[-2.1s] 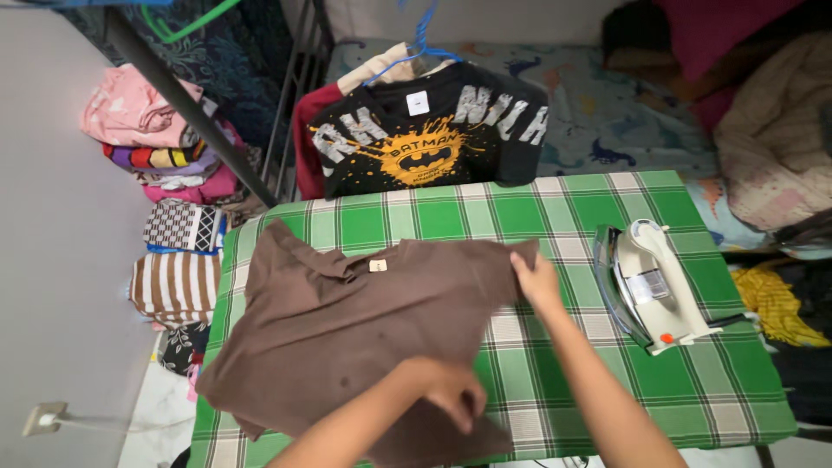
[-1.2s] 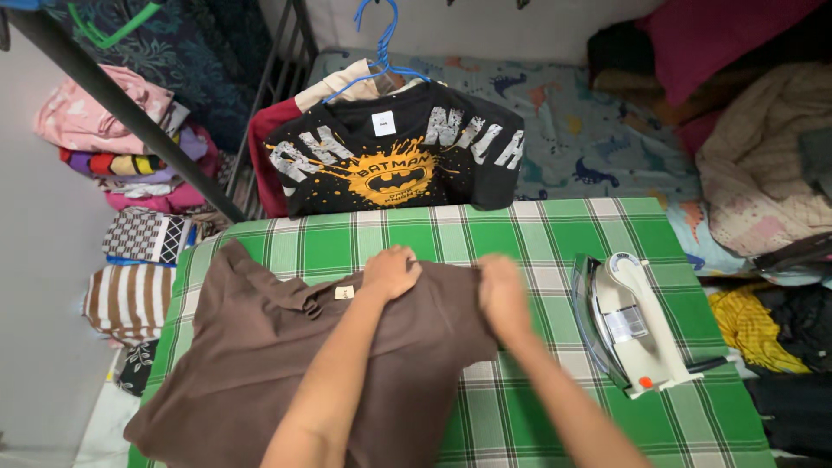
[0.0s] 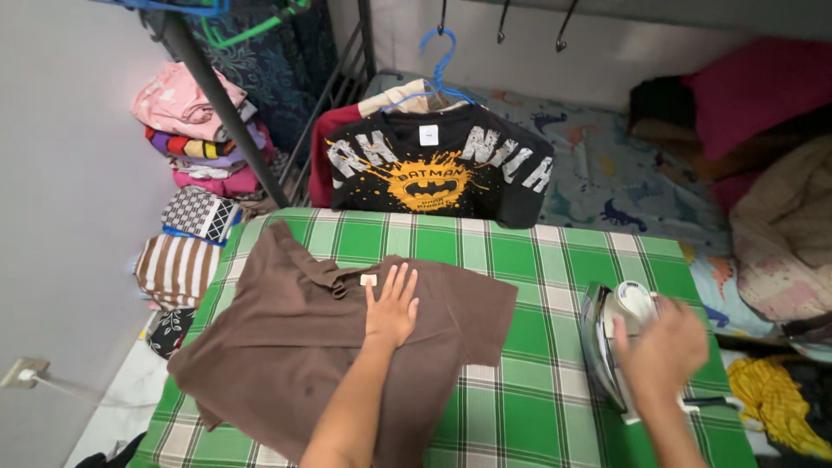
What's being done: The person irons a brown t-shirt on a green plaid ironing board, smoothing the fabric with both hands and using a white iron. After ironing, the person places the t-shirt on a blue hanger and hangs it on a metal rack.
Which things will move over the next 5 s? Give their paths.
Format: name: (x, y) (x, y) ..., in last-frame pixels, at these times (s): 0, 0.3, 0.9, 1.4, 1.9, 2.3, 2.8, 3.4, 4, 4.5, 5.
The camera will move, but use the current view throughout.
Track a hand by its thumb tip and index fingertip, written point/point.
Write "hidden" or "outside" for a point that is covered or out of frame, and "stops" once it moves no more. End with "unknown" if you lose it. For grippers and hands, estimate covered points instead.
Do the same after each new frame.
brown t-shirt: (341, 354) (340, 353) (321, 349) (323, 351) (323, 350) (337, 351) (363, 339) (431, 372) (427, 360) (423, 367) (412, 353)
white iron: (628, 348) (612, 355) (459, 290) (456, 334) (462, 273) (576, 309) (591, 311) stops
left hand: (416, 301)/(413, 269) (418, 300)/(416, 269) (394, 301)/(398, 268) (403, 298)/(403, 272) (409, 291)/(410, 267) (432, 281)/(437, 274) (483, 326)/(496, 321) (413, 304)/(409, 287) (441, 307)/(434, 293) (421, 319)/(418, 303) (410, 310)/(411, 300)
right hand: (620, 325)/(658, 305) (611, 330)/(626, 336) (471, 268)/(496, 279) (473, 316)/(497, 329) (472, 255)/(500, 267) (582, 286)/(609, 299) (512, 346)/(499, 332) (575, 450)/(576, 437) (462, 287)/(447, 267) (462, 268)/(462, 262) (453, 263)/(466, 264)

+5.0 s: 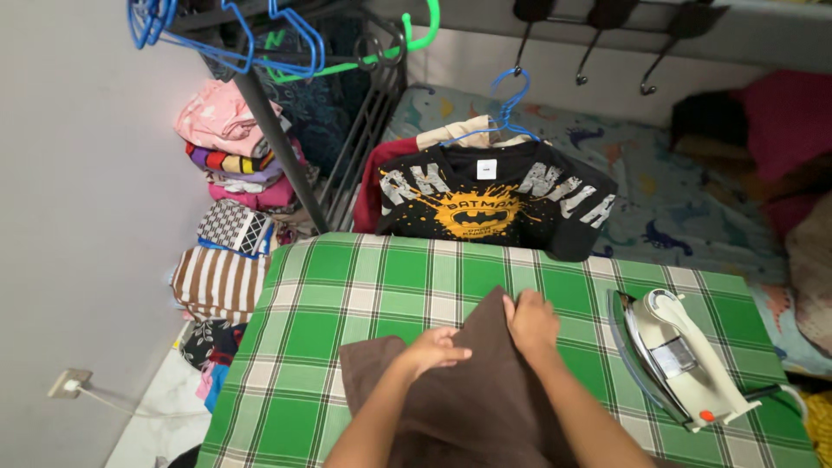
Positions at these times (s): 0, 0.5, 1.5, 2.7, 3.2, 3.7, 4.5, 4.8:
brown t-shirt: (468, 396) (480, 407) (495, 419) (489, 446) (492, 436) (486, 435) (495, 415) (489, 409)
white iron: (673, 358) (673, 358) (590, 354) (489, 354) (507, 345) (493, 343) (668, 335) (706, 355)
left hand: (466, 350)/(463, 338) (462, 342)/(438, 341) (465, 342)/(463, 334) (374, 349)/(377, 340) (388, 353)/(391, 342) (387, 356)/(389, 344) (501, 326)/(472, 309) (516, 320)/(495, 302)
right hand: (508, 301)/(522, 302) (533, 303)/(534, 295) (562, 333)/(586, 314) (473, 372)/(474, 327) (485, 352)/(503, 317) (466, 352)/(487, 317) (640, 311)/(674, 303) (588, 301)/(596, 291)

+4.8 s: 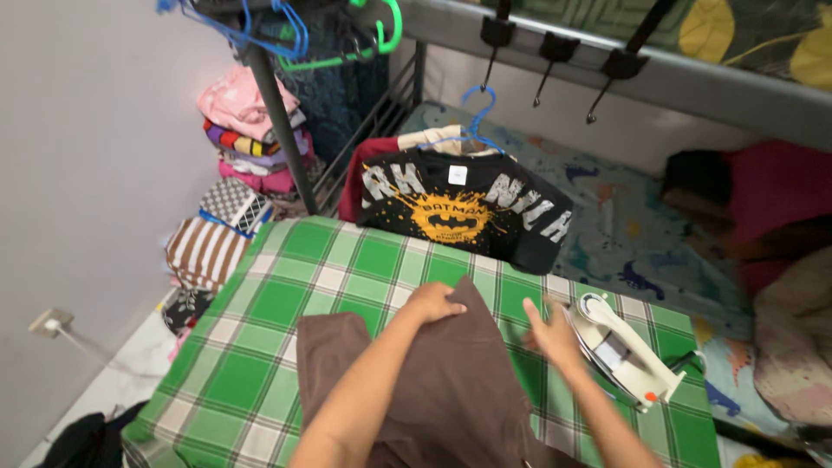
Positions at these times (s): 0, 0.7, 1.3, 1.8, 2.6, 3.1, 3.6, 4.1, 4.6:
brown t-shirt: (422, 390) (431, 402) (465, 336) (493, 393) (414, 399) (405, 374) (413, 393) (407, 406) (409, 395)
left hand: (465, 311)/(451, 293) (507, 355)/(548, 324) (356, 238)/(370, 220) (207, 293)/(219, 250) (320, 252)/(320, 243) (315, 354)/(302, 323) (291, 396)/(291, 383) (264, 409)/(263, 386) (390, 326)/(384, 293)
right hand: (530, 301)/(544, 297) (527, 336)/(533, 314) (664, 317)/(678, 310) outside (582, 334)/(572, 335) (493, 404)/(505, 374) (515, 451)/(536, 445) outside/(529, 441) (443, 376)/(464, 338)

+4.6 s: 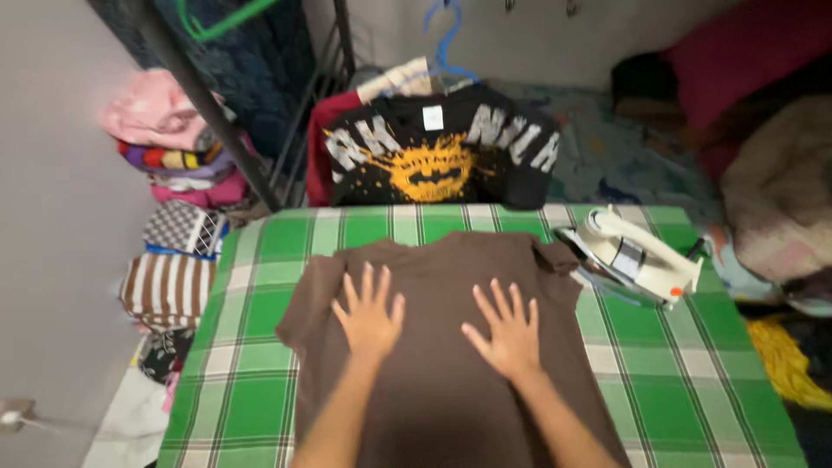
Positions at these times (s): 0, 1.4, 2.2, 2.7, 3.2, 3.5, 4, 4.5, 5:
brown t-shirt: (439, 358) (425, 332) (419, 340) (415, 341) (408, 343) (417, 342) (418, 342) (405, 339) (414, 335)
white iron: (630, 259) (627, 300) (539, 362) (497, 278) (496, 310) (494, 340) (471, 295) (466, 266) (474, 268)
left hand: (401, 299)/(386, 269) (381, 291)/(357, 252) (489, 241)/(486, 237) (411, 247)/(404, 236) (362, 252)/(361, 235) (449, 246)/(449, 237) (433, 224)/(428, 225) (323, 278)/(313, 266) (365, 280)/(362, 257)
right hand: (466, 330)/(476, 288) (613, 276)/(645, 295) (532, 343)/(544, 355) (495, 245)/(506, 253) (486, 282)/(499, 294) (490, 328)/(508, 332) (468, 265)/(485, 281) (463, 230)/(483, 248) (467, 234)/(490, 250)

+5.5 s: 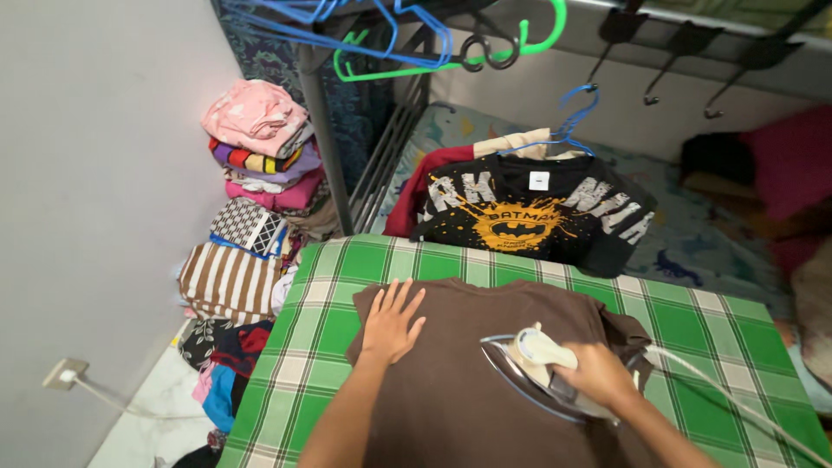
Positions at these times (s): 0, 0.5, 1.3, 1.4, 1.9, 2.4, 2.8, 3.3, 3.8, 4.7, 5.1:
brown t-shirt: (487, 383) (495, 395) (513, 396) (508, 391) (485, 383) (467, 387) (477, 400) (503, 394) (495, 391) (477, 408) (472, 408)
white iron: (549, 373) (517, 314) (549, 409) (541, 408) (455, 303) (428, 302) (433, 314) (464, 423) (406, 329) (398, 355) (346, 302)
left hand: (422, 319)/(422, 289) (418, 316)/(412, 285) (401, 298)/(379, 278) (398, 291)/(383, 280) (372, 291)/(356, 289) (365, 303)/(352, 287) (349, 324)/(339, 298) (357, 321)/(340, 312) (353, 306)/(347, 310) (324, 303)/(319, 304) (342, 352)/(324, 345)
right hand: (555, 367)/(556, 355) (517, 305)/(514, 297) (556, 401)/(557, 392) (549, 399)/(551, 388) (455, 289)/(465, 288) (425, 288)/(441, 283) (435, 298)/(446, 293) (450, 407)/(448, 396) (394, 299)/(398, 306) (382, 345)/(385, 335) (326, 279)/(333, 287)

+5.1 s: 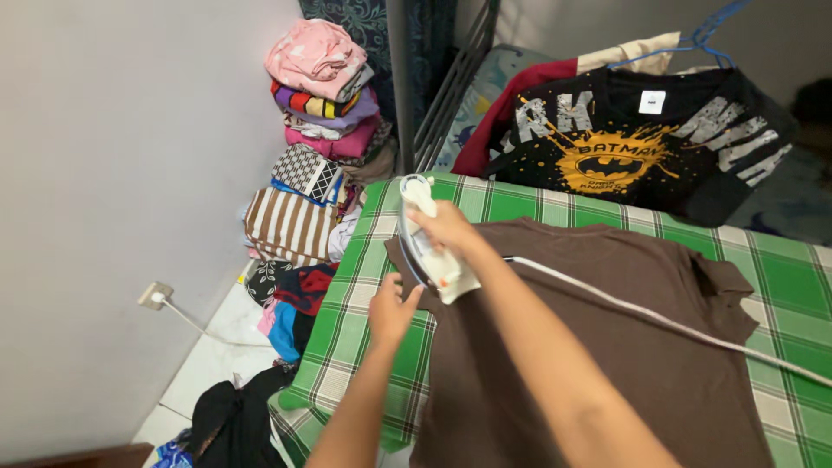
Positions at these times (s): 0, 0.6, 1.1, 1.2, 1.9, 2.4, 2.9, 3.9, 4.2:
brown t-shirt: (578, 351) (582, 359) (580, 342) (580, 342) (580, 342) (580, 342) (580, 342) (579, 364) (594, 375)
white iron: (430, 241) (425, 232) (424, 256) (423, 264) (415, 265) (411, 262) (422, 237) (530, 245) (588, 303)
left hand: (423, 290)/(404, 283) (427, 310)/(411, 298) (359, 279)/(354, 282) (359, 256)/(357, 257) (363, 292)/(368, 285) (366, 285)/(372, 283) (355, 253)/(351, 240) (449, 261)/(442, 227) (496, 268)/(497, 232)
right hand: (412, 215)/(416, 225) (404, 199)/(415, 212) (408, 221)/(411, 229) (403, 231)/(408, 242) (397, 231)/(405, 237) (395, 228)/(400, 236) (398, 208)/(410, 208) (535, 233)/(542, 230) (585, 282)/(602, 288)

